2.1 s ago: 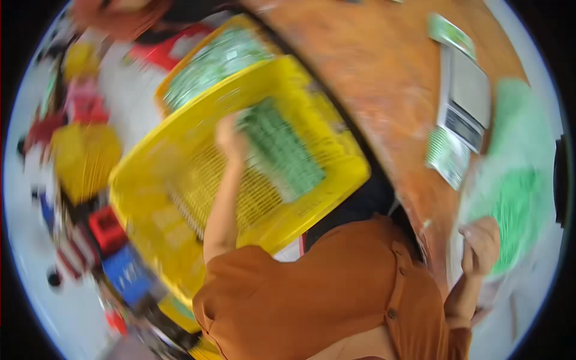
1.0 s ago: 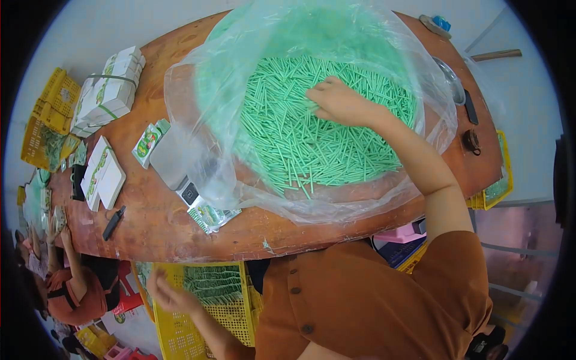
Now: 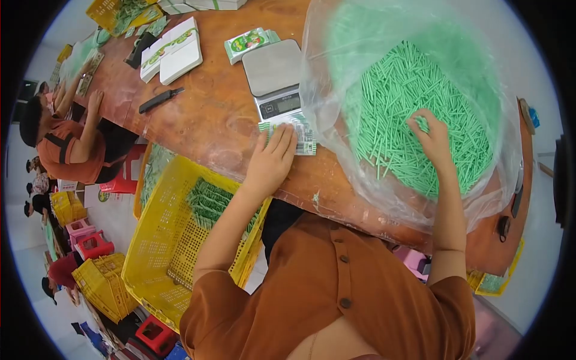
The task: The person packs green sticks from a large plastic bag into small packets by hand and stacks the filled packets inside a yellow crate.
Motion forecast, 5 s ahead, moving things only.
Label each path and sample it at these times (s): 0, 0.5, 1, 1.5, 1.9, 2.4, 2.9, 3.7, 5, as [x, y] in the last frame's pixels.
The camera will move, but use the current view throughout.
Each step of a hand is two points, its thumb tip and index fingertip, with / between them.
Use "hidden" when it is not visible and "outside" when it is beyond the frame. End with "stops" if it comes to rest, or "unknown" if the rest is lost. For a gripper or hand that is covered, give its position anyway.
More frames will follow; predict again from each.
small green printed packet: [290, 137] [379, 164] [387, 154] [182, 201] [193, 198] hidden hidden hidden hidden
small green printed packet: hidden [289, 140] [289, 140] [289, 140] [289, 140] [289, 140] [289, 140] [289, 140] [377, 185]
bunch of green sticks: [420, 124] [442, 126] hidden hidden hidden hidden hidden hidden hidden
bunch of green sticks: hidden hidden hidden hidden hidden hidden [425, 112] [416, 129] [456, 153]
left hand: [286, 154]/[288, 138] [369, 162]/[365, 157] [385, 151]/[384, 148] [181, 202]/[179, 195] [191, 203]/[183, 208] [181, 200]/[174, 201] [297, 167]/[302, 165] [276, 143]/[276, 122] [358, 178]/[365, 177]
right hand: [412, 120]/[415, 116] [439, 118]/[428, 123] [419, 142]/[413, 119] [316, 182]/[305, 175] [411, 132]/[410, 128] [440, 102]/[447, 101] [426, 121]/[429, 122] [410, 130]/[413, 121] [447, 142]/[437, 147]

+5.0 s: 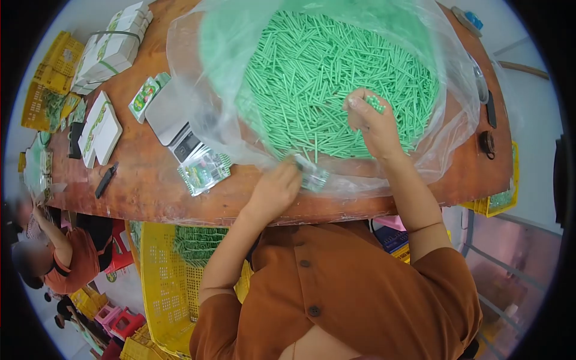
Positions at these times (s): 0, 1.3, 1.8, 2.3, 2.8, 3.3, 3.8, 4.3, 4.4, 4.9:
small green printed packet: [310, 174] [173, 247] [181, 249] hidden hidden hidden hidden hidden hidden hidden
bunch of green sticks: hidden hidden hidden hidden hidden hidden [333, 72] [381, 76] [372, 94] [349, 86]
left hand: [285, 177]/[291, 174] [167, 248]/[162, 245] [180, 252]/[181, 257] [159, 256]/[154, 255] [162, 253]/[153, 245] [183, 239]/[172, 228] [277, 129]/[266, 96] [275, 136]/[251, 93] [202, 203]/[188, 182] [209, 192]/[206, 184]
right hand: [354, 97]/[346, 109] [215, 231]/[206, 229] [253, 169]/[250, 164] [295, 69]/[304, 69] [317, 55]/[318, 44] [320, 50]/[328, 40] [330, 78]/[337, 73] [365, 80]/[361, 72] [370, 99]/[371, 88] [338, 88]/[347, 88]

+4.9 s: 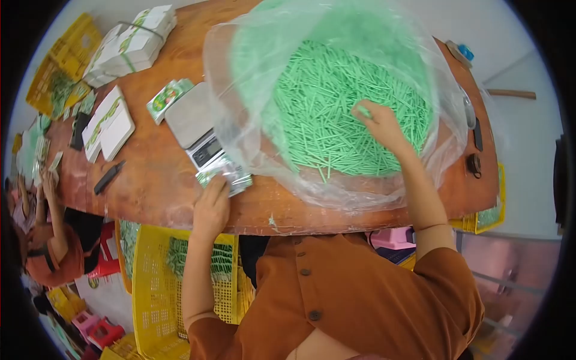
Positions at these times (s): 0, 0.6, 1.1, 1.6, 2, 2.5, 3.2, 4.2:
small green printed packet: [226, 178] [329, 165] [325, 160] [171, 271] hidden hidden hidden hidden
bunch of green sticks: [364, 112] [347, 138] hidden hidden hidden hidden hidden hidden
bunch of green sticks: hidden hidden hidden hidden hidden hidden [353, 88] [350, 102]
left hand: [229, 196]/[228, 188] [334, 168]/[326, 167] [275, 198]/[258, 169] [167, 275]/[166, 276] [167, 268]/[166, 274] [152, 255]/[144, 250] [289, 154]/[290, 141] [201, 203]/[195, 189]
right hand: [355, 112]/[361, 113] [335, 133]/[326, 138] [327, 164]/[323, 160] [259, 205]/[254, 207] [352, 87]/[360, 84] [356, 71]/[362, 65] [355, 94]/[356, 88] [351, 106]/[351, 102]

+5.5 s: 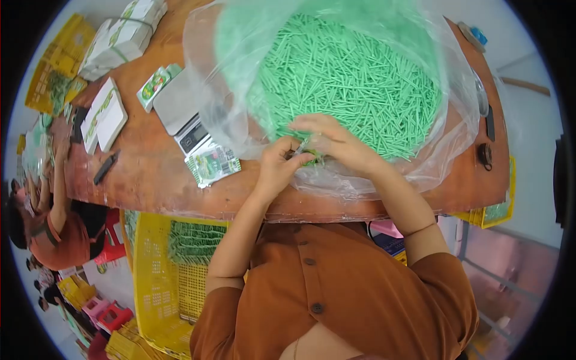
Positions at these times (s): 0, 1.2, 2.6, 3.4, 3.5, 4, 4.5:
small green printed packet: [309, 154] [174, 258] hidden hidden hidden hidden hidden
bunch of green sticks: hidden hidden hidden [340, 74] [349, 82] [349, 73] [370, 61]
left hand: [310, 157]/[302, 153] [165, 259]/[163, 259] [176, 217]/[176, 210] [233, 214]/[234, 206] [245, 200]/[247, 182] [328, 33]/[311, 8] [385, 54]/[370, 27]
right hand: [308, 139]/[298, 132] [268, 189]/[259, 183] [361, 84]/[353, 78] [341, 83]/[343, 76] [346, 81]/[345, 83] [347, 80]/[346, 84] [353, 62]/[349, 64]

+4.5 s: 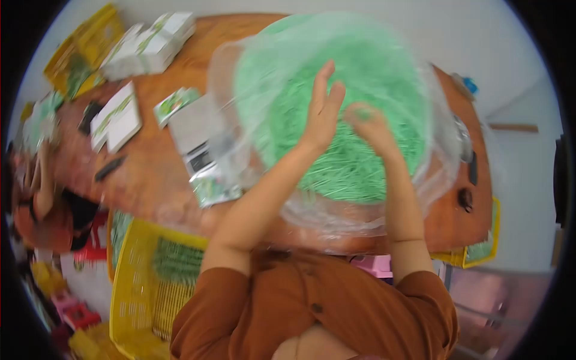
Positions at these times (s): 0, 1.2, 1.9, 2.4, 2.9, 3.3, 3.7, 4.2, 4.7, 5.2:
small green printed packet: [216, 189] [319, 183] [256, 207] [155, 268] hidden hidden hidden hidden hidden hidden
bunch of green sticks: [362, 115] [344, 158] hidden hidden hidden hidden hidden hidden hidden hidden
bunch of green sticks: hidden hidden hidden hidden hidden hidden [356, 107] [350, 114] [342, 122] [348, 141]
left hand: [373, 111]/[365, 87] [316, 193]/[306, 185] [236, 220]/[231, 196] [150, 271]/[150, 272] [149, 260]/[146, 263] [146, 252]/[142, 247] [150, 236]/[147, 227] [338, 152]/[326, 113] [314, 106]/[335, 107] [268, 207]/[265, 199]
right hand: [348, 115]/[344, 117] [344, 135]/[329, 146] [263, 212]/[251, 210] [254, 217]/[244, 211] [377, 134]/[367, 122] [368, 124]/[358, 112] [353, 115]/[355, 106] [318, 144]/[322, 134] [345, 115]/[345, 111] [333, 146]/[333, 142]

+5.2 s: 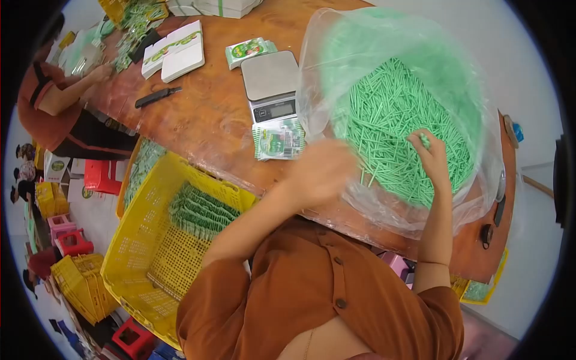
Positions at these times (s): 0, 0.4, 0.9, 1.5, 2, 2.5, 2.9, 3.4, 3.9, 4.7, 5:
small green printed packet: [279, 140] [282, 145] [368, 168] [373, 164] [281, 183] [173, 212] hidden hidden hidden hidden hidden
bunch of green sticks: [423, 140] [391, 126] [411, 123] [385, 155] hidden hidden hidden hidden hidden hidden hidden
bunch of green sticks: hidden hidden hidden hidden hidden hidden hidden hidden [419, 119] [435, 124] [441, 126]
left hand: [347, 176]/[348, 167] [276, 159]/[283, 149] [353, 169]/[349, 165] [375, 170]/[367, 162] [258, 188]/[265, 175] [166, 212]/[168, 215] [173, 205]/[165, 207] [166, 193]/[155, 185] [375, 136]/[378, 115] [446, 118]/[440, 98] [422, 96]/[427, 102]
right hand: [409, 140]/[408, 137] [381, 129]/[388, 123] [401, 127]/[410, 124] [389, 149]/[379, 143] [327, 178]/[319, 172] [341, 180]/[331, 177] [425, 149]/[426, 143] [420, 128]/[419, 117] [414, 123]/[416, 110] [416, 125]/[423, 114] [437, 118]/[445, 110]

